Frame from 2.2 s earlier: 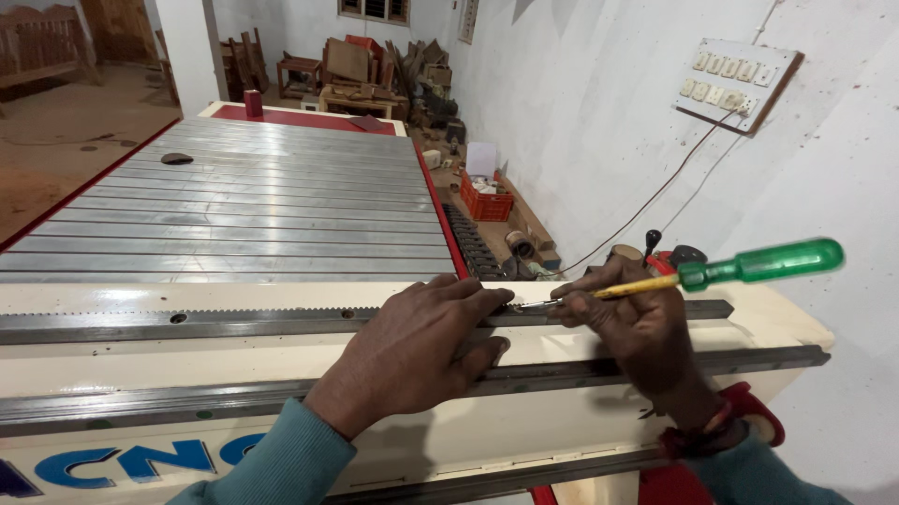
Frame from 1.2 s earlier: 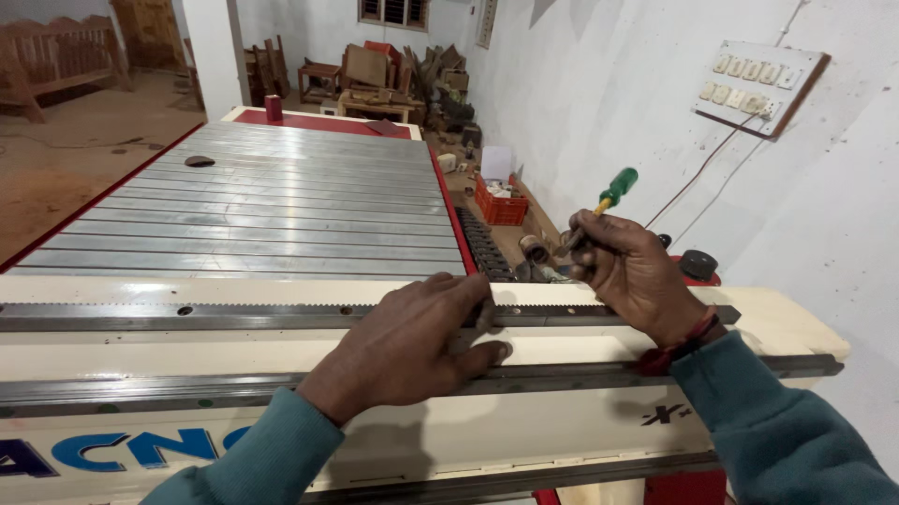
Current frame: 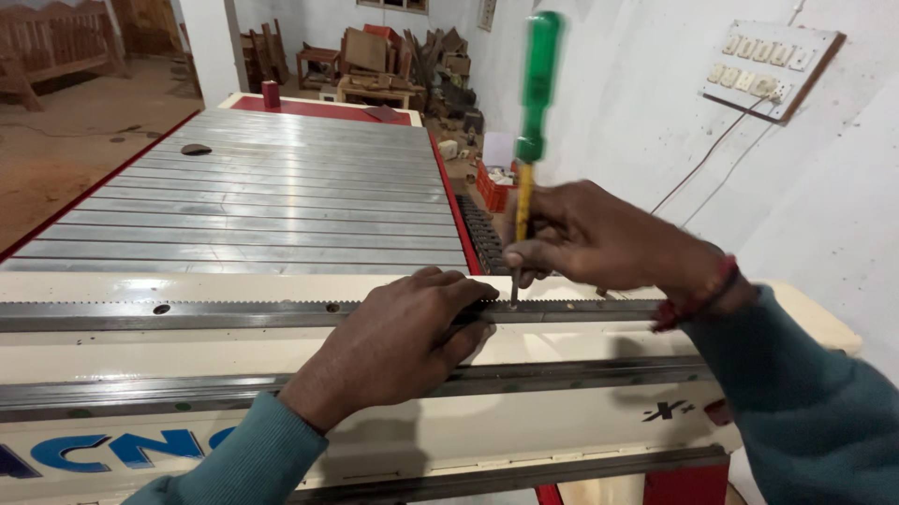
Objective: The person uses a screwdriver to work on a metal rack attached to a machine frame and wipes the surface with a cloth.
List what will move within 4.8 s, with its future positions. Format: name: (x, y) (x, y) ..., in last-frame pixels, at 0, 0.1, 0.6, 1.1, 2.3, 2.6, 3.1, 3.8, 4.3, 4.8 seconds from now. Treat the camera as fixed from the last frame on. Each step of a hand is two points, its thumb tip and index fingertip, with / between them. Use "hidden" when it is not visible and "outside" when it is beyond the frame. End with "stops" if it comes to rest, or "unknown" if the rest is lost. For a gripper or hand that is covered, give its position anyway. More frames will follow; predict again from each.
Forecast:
green-handled screwdriver with yellow shaft: (527, 168) (504, 167) (634, 217) (719, 240) (683, 232) (611, 220) (603, 223) (633, 208) (651, 209) (715, 265)
left hand: (488, 329)/(478, 301) (488, 328)/(480, 299) (487, 331)/(479, 308) (490, 334)/(486, 303) (485, 341)/(496, 310) (492, 341)/(498, 306) (486, 341)/(492, 305) stops
right hand: (509, 255)/(505, 254) (497, 253)/(492, 246) (545, 270)/(547, 264) (619, 265)/(609, 262) (608, 275)/(606, 285) (581, 252)/(578, 264) (610, 239)/(607, 262) (594, 250)/(582, 250) (611, 253)/(595, 254) (618, 294)/(610, 287)

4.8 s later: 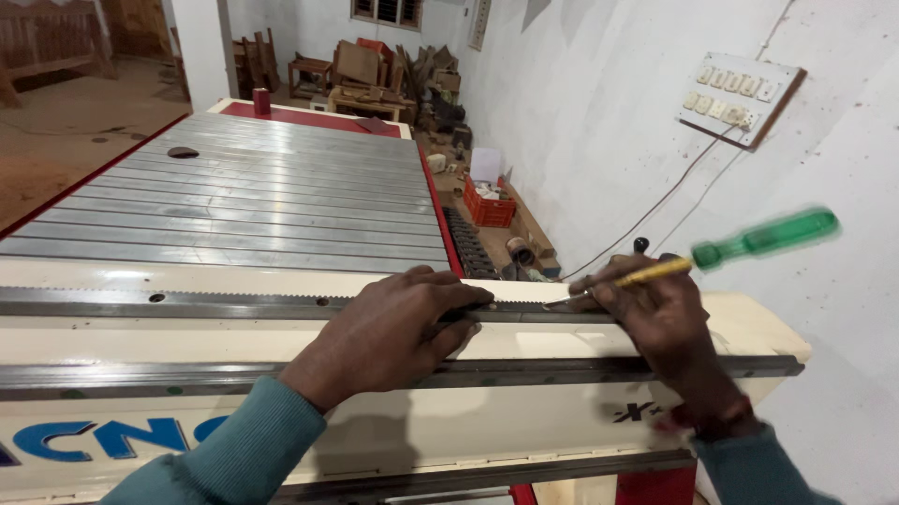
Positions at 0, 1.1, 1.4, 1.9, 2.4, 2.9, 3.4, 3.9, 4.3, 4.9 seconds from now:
green-handled screwdriver with yellow shaft: (685, 264) (612, 215) (571, 221) (525, 231) (665, 220) (681, 260) (618, 196) (634, 232) (698, 311) (694, 337)
right hand: (599, 290)/(591, 284) (581, 258)/(575, 274) (559, 257)/(547, 266) (536, 268)/(528, 281) (600, 267)/(590, 268) (593, 292)/(583, 286) (569, 259)/(566, 265) (585, 265)/(579, 287) (596, 298)/(591, 312) (595, 309)/(594, 308)

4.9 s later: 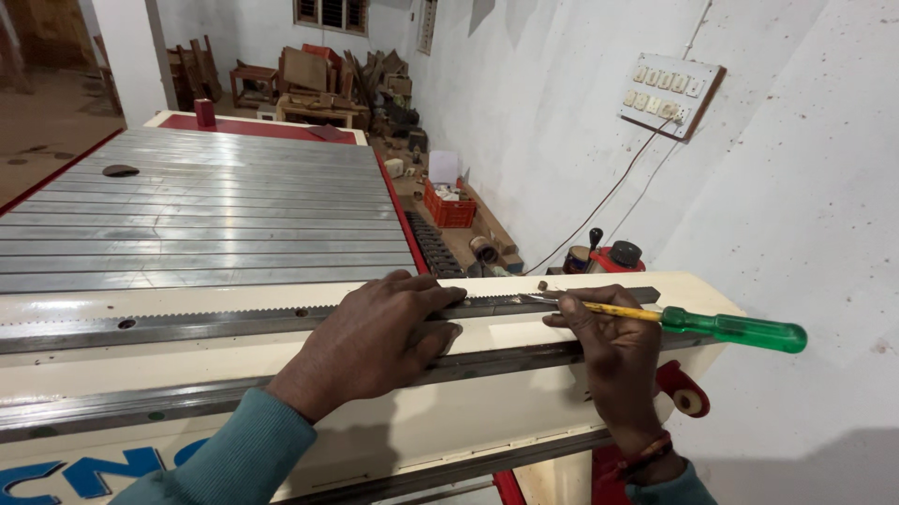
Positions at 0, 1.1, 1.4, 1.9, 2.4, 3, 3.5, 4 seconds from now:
green-handled screwdriver with yellow shaft: (656, 317) (637, 265) (679, 258) (725, 238) (724, 230) (741, 270) (745, 305) (741, 287)
left hand: (448, 334)/(448, 297) (444, 336)/(445, 296) (480, 341)/(482, 292) (492, 325)/(479, 266) (472, 327)/(456, 293) (472, 332)/(458, 292) stops
right hand: (567, 299)/(565, 298) (604, 264)/(586, 268) (610, 263)/(601, 263) (654, 251)/(643, 250) (653, 252)/(647, 255) (656, 277)/(655, 275) (655, 296)/(658, 290) (654, 288)/(652, 278)

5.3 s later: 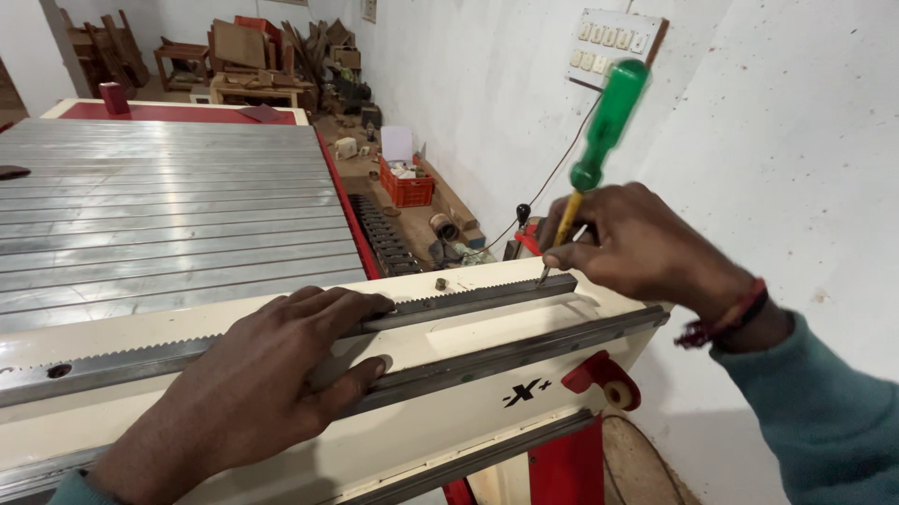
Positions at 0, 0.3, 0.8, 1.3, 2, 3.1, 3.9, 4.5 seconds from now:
green-handled screwdriver with yellow shaft: (577, 194) (648, 236) (600, 173) (601, 147) (588, 177) (599, 173) (650, 206) (657, 284)
right hand: (547, 255)/(549, 249) (567, 276)/(561, 265) (557, 245)/(550, 238) (558, 225)/(552, 217) (554, 252)/(549, 234) (554, 248)/(566, 248) (572, 249)/(575, 270) (562, 279)/(562, 291)

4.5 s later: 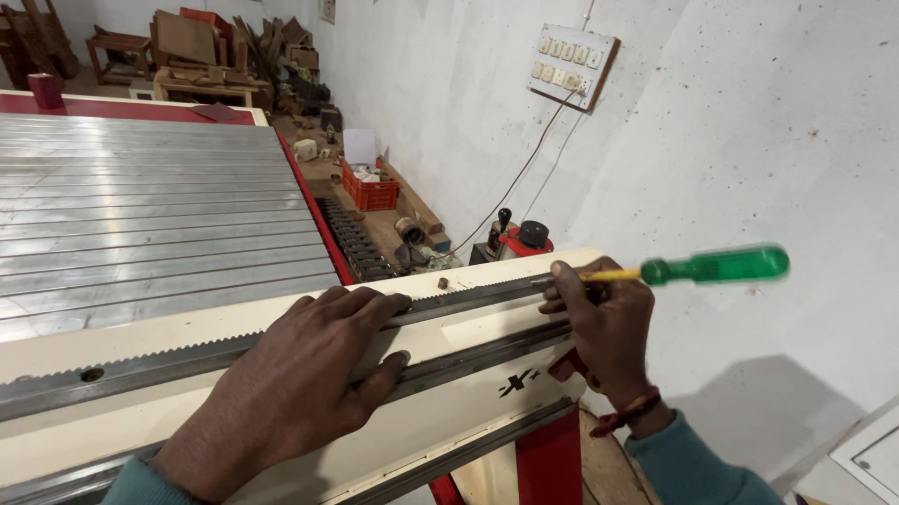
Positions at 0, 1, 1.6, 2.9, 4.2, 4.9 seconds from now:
green-handled screwdriver with yellow shaft: (642, 274) (581, 301) (585, 307) (583, 210) (507, 200) (408, 192)
left hand: (396, 366)/(388, 306) (396, 364)/(388, 301) (399, 364)/(389, 304) (410, 315)/(402, 335) (393, 334)/(393, 334) (401, 341)/(401, 320)
right hand: (558, 270)/(558, 281) (490, 296)/(484, 289) (489, 303)/(483, 299) (496, 255)/(495, 273) (457, 266)/(454, 265) (430, 277)/(418, 275)

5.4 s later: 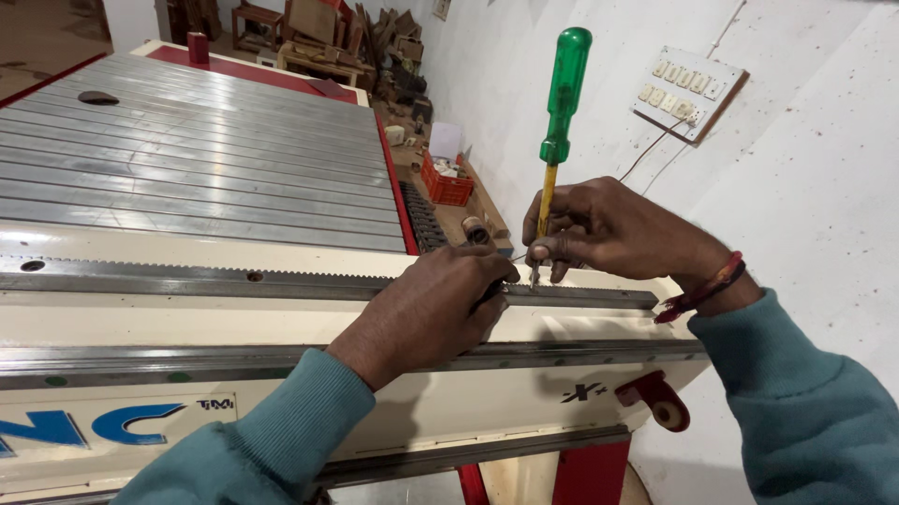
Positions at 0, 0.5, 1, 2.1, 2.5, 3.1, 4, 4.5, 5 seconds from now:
green-handled screwdriver with yellow shaft: (552, 167) (568, 163) (612, 201) (645, 351) outside outside outside stops
left hand: (500, 301)/(503, 286) (500, 304)/(503, 284) (499, 304)/(502, 286) (485, 339)/(485, 321) outside outside outside outside/(202, 501) outside
right hand: (535, 251)/(531, 243) (538, 242)/(547, 243) (563, 245)/(562, 256) (574, 330)/(570, 331) outside outside (301, 488)/(316, 485) outside/(294, 474) outside

